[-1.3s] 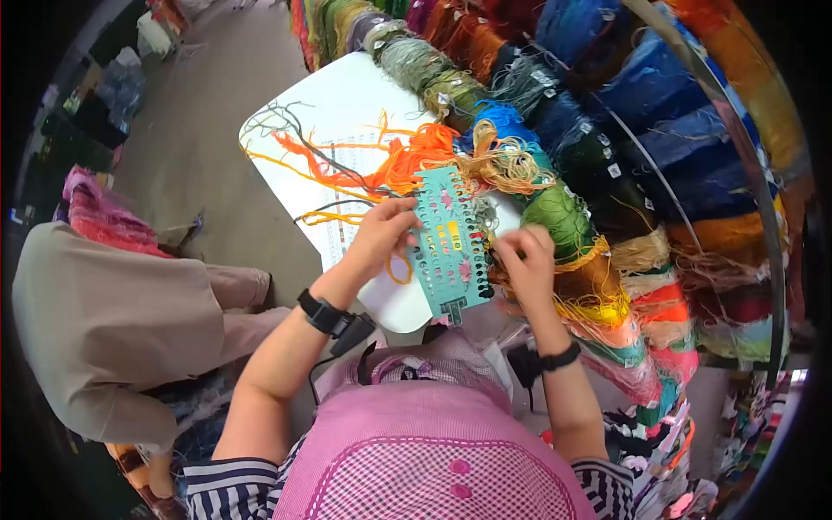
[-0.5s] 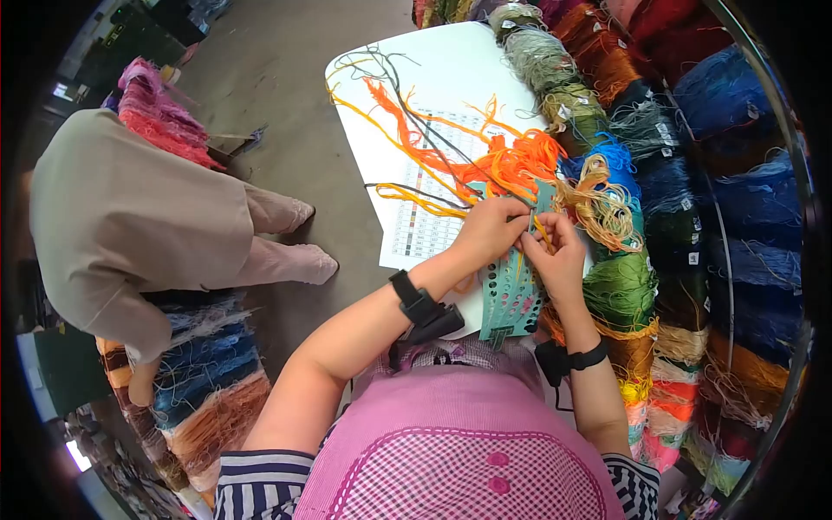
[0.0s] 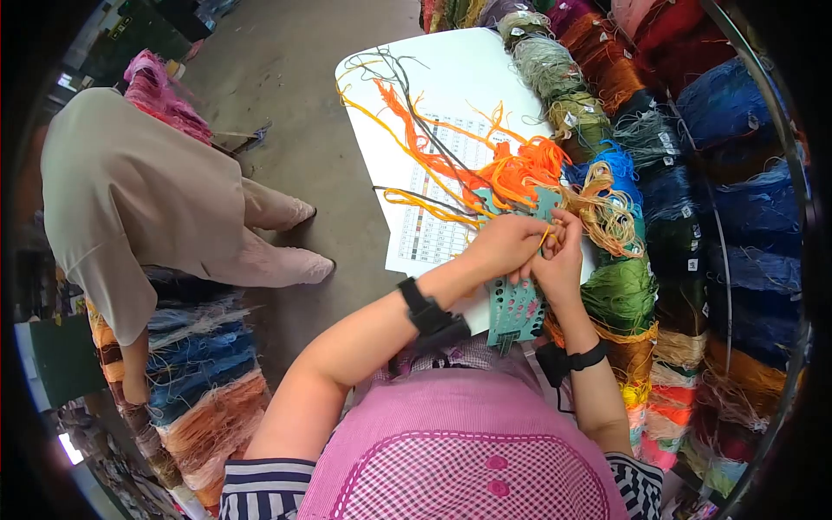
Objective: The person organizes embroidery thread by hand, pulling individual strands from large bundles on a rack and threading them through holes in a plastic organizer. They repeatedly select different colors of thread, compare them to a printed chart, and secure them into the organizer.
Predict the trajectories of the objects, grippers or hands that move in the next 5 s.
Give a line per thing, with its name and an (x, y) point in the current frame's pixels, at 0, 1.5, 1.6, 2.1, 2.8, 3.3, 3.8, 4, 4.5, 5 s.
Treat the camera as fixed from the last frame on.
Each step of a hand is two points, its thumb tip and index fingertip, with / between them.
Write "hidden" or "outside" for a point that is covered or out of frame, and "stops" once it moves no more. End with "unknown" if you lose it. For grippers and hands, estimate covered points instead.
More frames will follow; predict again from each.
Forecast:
teal plastic thread organizer: (519, 276) (514, 243) (509, 238) (488, 206) (423, 115) (415, 116) (401, 80) (400, 80) (415, 53) (431, 87)
golden yellow thread strand: (435, 208) (486, 174) (486, 170) (482, 104) (462, 80) (464, 52) hidden hidden hidden hidden
left hand: (546, 245)/(552, 247) (466, 126)/(453, 137) (470, 136)/(473, 155) (461, 25)/(462, 16) (462, 88)/(473, 89) (486, 22)/(492, 22) (447, 81)/(452, 83) (475, 51)/(479, 53) (426, 53)/(429, 59) outside
right hand: (526, 241)/(551, 213) (512, 220)/(536, 209) (510, 215)/(536, 206) (496, 184)/(521, 187) (452, 115)/(474, 129) (449, 116)/(465, 131) (436, 93)/(447, 109) (436, 93)/(445, 112) (407, 74)/(419, 94) (427, 98)/(440, 122)

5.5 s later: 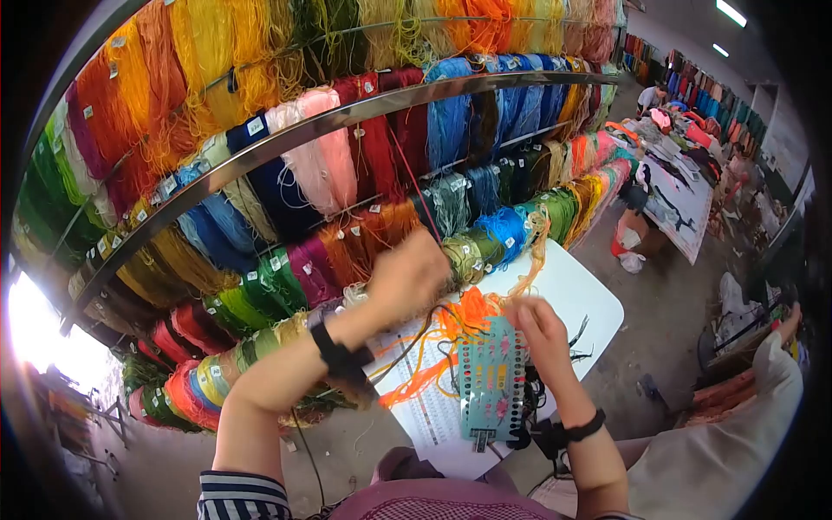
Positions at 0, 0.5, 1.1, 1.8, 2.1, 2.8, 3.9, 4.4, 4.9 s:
red thread strand: (415, 185) (488, 169) (476, 345) (456, 354) (462, 350) (407, 339) hidden hidden hidden
red thread strand: hidden hidden hidden hidden hidden hidden (475, 178) (385, 339) (399, 346)
left hand: (441, 267)/(439, 265) (400, 330)/(400, 327) (472, 357)/(471, 352) (434, 354)/(438, 351) (444, 341)/(453, 337) (282, 244)/(273, 249) (422, 365)/(429, 360) (462, 359)/(467, 364) (477, 357)/(480, 359)
right hand: (519, 311)/(515, 308) (632, 373)/(632, 374) (492, 352)/(490, 349) (475, 367)/(481, 363) (477, 367)/(480, 369) (493, 352)/(490, 350) (594, 358)/(595, 359) (575, 350)/(572, 349) (486, 371)/(492, 365)

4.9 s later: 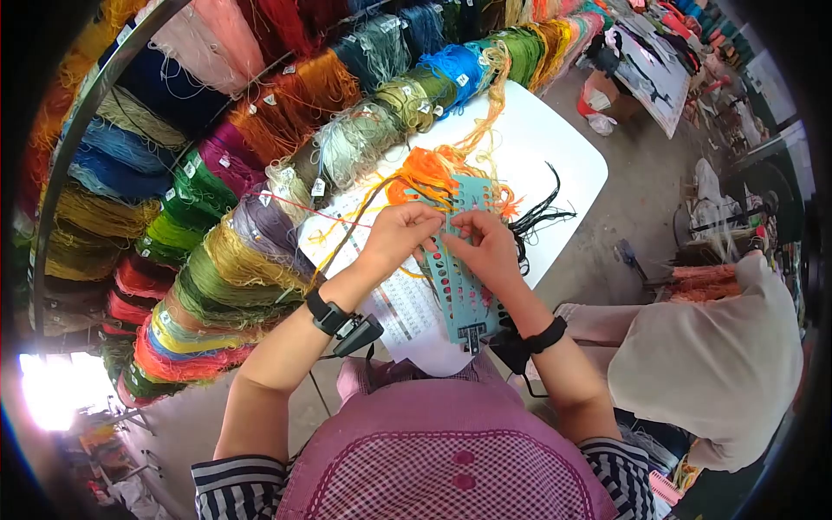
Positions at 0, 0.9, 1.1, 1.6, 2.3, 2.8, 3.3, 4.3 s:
red thread strand: (341, 221) (366, 188) (341, 220) hidden hidden hidden hidden hidden
red thread strand: hidden hidden hidden hidden (311, 47) (352, 200) (372, 209) (326, 194)
left hand: (439, 219)/(442, 222) (315, 160)/(312, 171) (215, 106)/(208, 108) (275, 25)/(268, 31) (446, 332)/(449, 325) (327, 200)/(329, 186) (447, 219)/(451, 229) (440, 213)/(459, 209)
right hand: (452, 237)/(459, 228) (448, 251)/(467, 216) (446, 252)/(466, 219) (448, 251)/(467, 221) (376, 124)/(359, 120) (715, 247)/(711, 251) (478, 226)/(477, 220) (458, 246)/(475, 219)

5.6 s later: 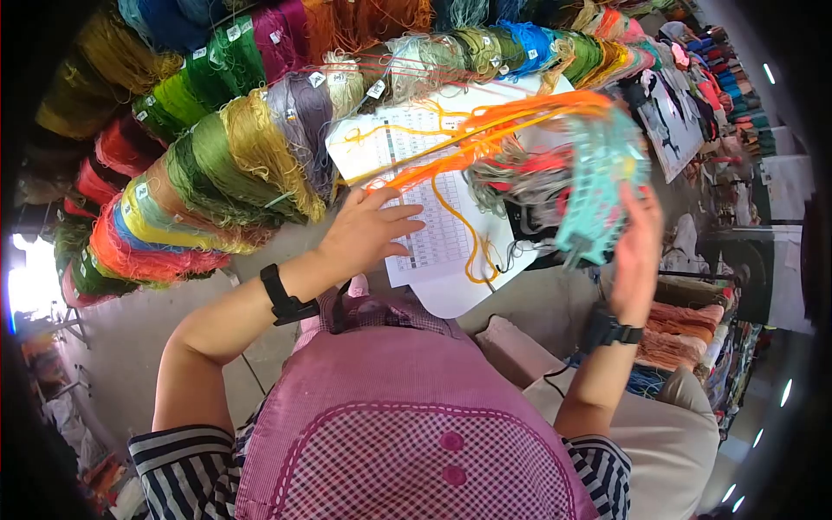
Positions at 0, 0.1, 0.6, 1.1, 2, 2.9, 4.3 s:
teal plastic thread organizer: (602, 185) (660, 181) (713, 160) (468, 211) (456, 211) (442, 214) (447, 200)
red thread strand: (442, 68) (457, 56) hidden hidden hidden hidden hidden
left hand: (401, 254)/(421, 225) (399, 250)/(419, 222) (381, 231)/(401, 208) (376, 218)/(391, 194) unknown
right hand: (623, 186)/(628, 172) (689, 177)/(688, 167) (749, 177)/(748, 157) (475, 223)/(495, 204) (468, 205)/(487, 197) (435, 155)/(450, 152) (618, 152)/(616, 153)

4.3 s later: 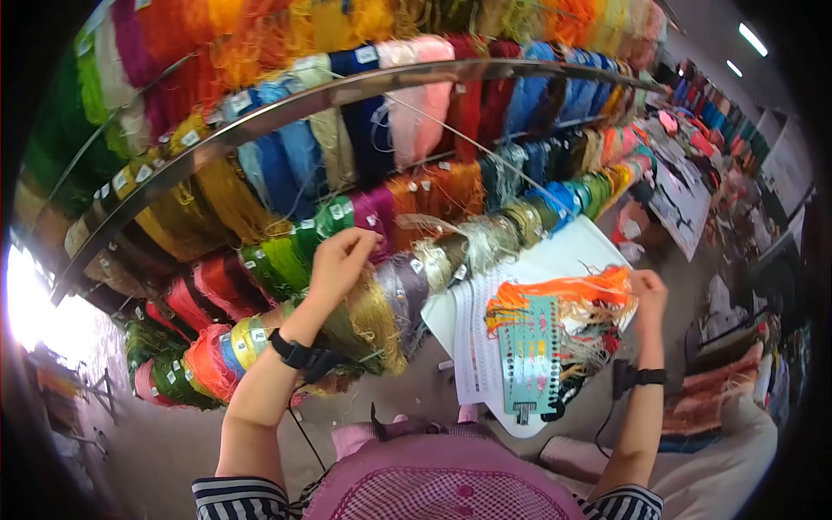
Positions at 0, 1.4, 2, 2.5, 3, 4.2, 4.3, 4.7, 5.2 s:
teal plastic thread organizer: (529, 354) (544, 352) (536, 354) (532, 357) (536, 361) (511, 390) stops
pale cream thread strand: (501, 161) (514, 329) (477, 318) (439, 334) stops
pale cream thread strand: hidden hidden hidden hidden hidden (381, 166) (382, 174) (385, 207) (402, 223)
left hand: (373, 236)/(379, 237) (501, 327)/(503, 328) (450, 291)/(439, 296) (334, 124)/(325, 117) (320, 127)/(315, 129) (384, 271)/(380, 264) (412, 308)/(409, 304) (423, 357)/(422, 351) (471, 389)/(476, 379)
right hand: (634, 276)/(633, 277) (516, 342)/(524, 329) (507, 351)/(521, 325) (510, 350)/(520, 322) (517, 330)/(523, 308) (393, 217)/(391, 218) (391, 219)/(388, 221) (415, 289)/(412, 291) (470, 351)/(451, 356)

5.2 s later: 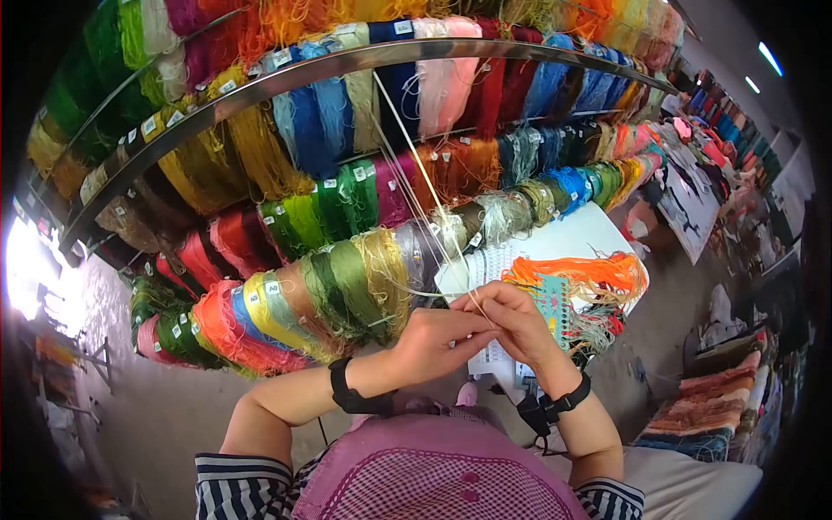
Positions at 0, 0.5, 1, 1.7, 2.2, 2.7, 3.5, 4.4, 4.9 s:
pale cream thread strand: (426, 182) (476, 174) (588, 324) (525, 313) (522, 308) (500, 294) (449, 284) stops
left hand: (487, 339)/(493, 328) (476, 246)/(491, 244) (483, 282)/(489, 282) (535, 302)/(536, 304) (521, 290)/(525, 293) (485, 263)/(474, 272) (358, 93)/(350, 96) (349, 78)/(345, 83) (370, 121)/(376, 126)
right hand: (489, 298)/(470, 304) (551, 293)/(548, 295) (729, 318)/(725, 318) (537, 314)/(545, 309) (540, 320)/(552, 305) (531, 327)/(547, 300) (527, 328)/(545, 303) (527, 329)/(544, 305) (530, 304)/(533, 289)

